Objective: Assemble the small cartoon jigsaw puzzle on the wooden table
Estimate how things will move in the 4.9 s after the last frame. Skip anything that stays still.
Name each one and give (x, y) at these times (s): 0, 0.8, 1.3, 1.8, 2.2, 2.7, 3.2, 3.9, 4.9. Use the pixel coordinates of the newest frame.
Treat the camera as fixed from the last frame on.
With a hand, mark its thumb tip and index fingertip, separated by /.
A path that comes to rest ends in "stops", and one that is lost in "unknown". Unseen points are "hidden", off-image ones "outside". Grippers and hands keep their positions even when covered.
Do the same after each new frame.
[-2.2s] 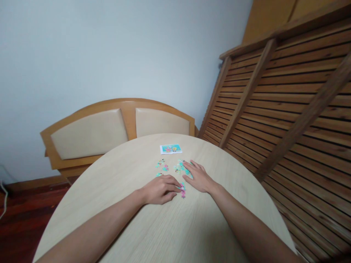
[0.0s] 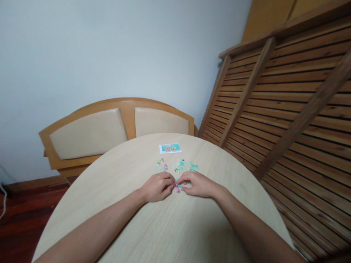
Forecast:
pink and teal puzzle piece: (165, 167) (165, 167) (165, 167) (165, 167) (165, 167) (165, 167) (168, 171) (171, 177) (173, 184)
left hand: (173, 187)/(176, 189) (173, 187)/(176, 190) (172, 187)/(176, 189) (172, 187)/(176, 189) (173, 189)/(177, 188) (174, 191)/(177, 188) (168, 177)/(169, 168) (172, 180)/(170, 180) (174, 189)/(177, 182)
right hand: (185, 188)/(176, 186) (183, 189)/(179, 186) (181, 182)/(183, 183) (181, 186)/(181, 186) (182, 188)/(182, 188) (183, 187)/(182, 188) (181, 181)/(182, 184) (178, 191)/(176, 184) (182, 188)/(177, 183)

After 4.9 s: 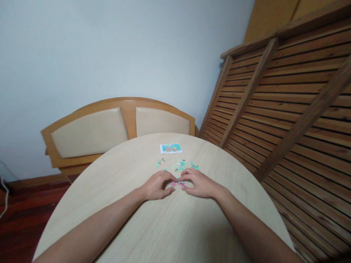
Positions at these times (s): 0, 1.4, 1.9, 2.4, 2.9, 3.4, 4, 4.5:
left hand: (175, 189)/(178, 183) (175, 189)/(177, 183) (177, 190)/(177, 191) (176, 190)/(179, 190) (175, 190)/(177, 190) (176, 190)/(177, 192) (166, 184)/(169, 179) (164, 179)/(168, 176)
right hand: (183, 188)/(178, 183) (179, 188)/(175, 184) (181, 188)/(175, 184) (181, 188)/(175, 184) (182, 188)/(176, 182) (181, 187)/(176, 181) (190, 177)/(185, 167) (179, 187)/(175, 175)

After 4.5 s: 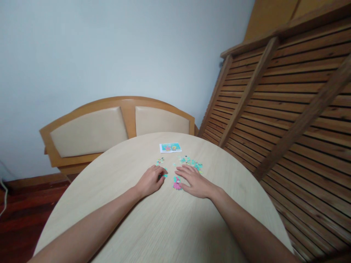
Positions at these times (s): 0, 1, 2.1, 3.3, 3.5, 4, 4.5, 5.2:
teal puzzle piece: (165, 176) (171, 179) (174, 182) (171, 183) (171, 183) (171, 183) hidden hidden
left hand: (163, 177)/(167, 174) (171, 177)/(171, 177) (172, 181)/(174, 182) (160, 170)/(162, 166) (163, 172)/(165, 166) (168, 181)/(174, 170) (170, 189)/(177, 186) (168, 187)/(175, 188)
right hand: (179, 185)/(174, 174) (178, 189)/(174, 176) (177, 188)/(173, 178) (177, 188)/(173, 177) (177, 189)/(173, 177) (178, 190)/(173, 176) (178, 185)/(173, 169) (187, 178)/(181, 179)

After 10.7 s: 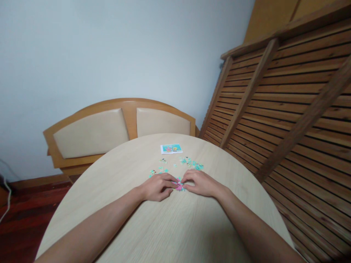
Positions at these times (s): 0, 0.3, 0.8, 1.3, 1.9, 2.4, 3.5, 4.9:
pink cartoon puzzle section: (180, 186) (180, 186) (179, 186) (180, 187) (180, 188) (180, 187) (178, 175) (178, 175)
left hand: (171, 191)/(182, 189) (171, 191)/(181, 190) (171, 192)/(181, 190) (172, 193)/(182, 192) (172, 193)/(181, 191) (171, 187)/(179, 187) (171, 184)/(178, 179) (171, 185)/(179, 179)
right hand: (184, 186)/(181, 185) (184, 185)/(181, 186) (187, 185)/(181, 189) (192, 178)/(185, 180) (195, 169)/(193, 166) (199, 166)/(195, 165) (181, 179)/(178, 180) (181, 183)/(177, 181)

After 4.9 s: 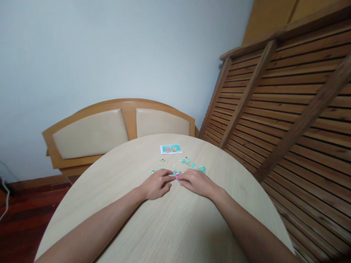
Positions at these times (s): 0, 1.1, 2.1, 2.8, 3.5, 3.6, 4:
left hand: (170, 185)/(179, 179) (171, 185)/(179, 182) (171, 185)/(179, 182) (171, 185)/(179, 182) (159, 171)/(162, 162) (160, 171)/(162, 162) (162, 173)/(167, 169)
right hand: (180, 183)/(176, 181) (182, 184)/(179, 187) stops

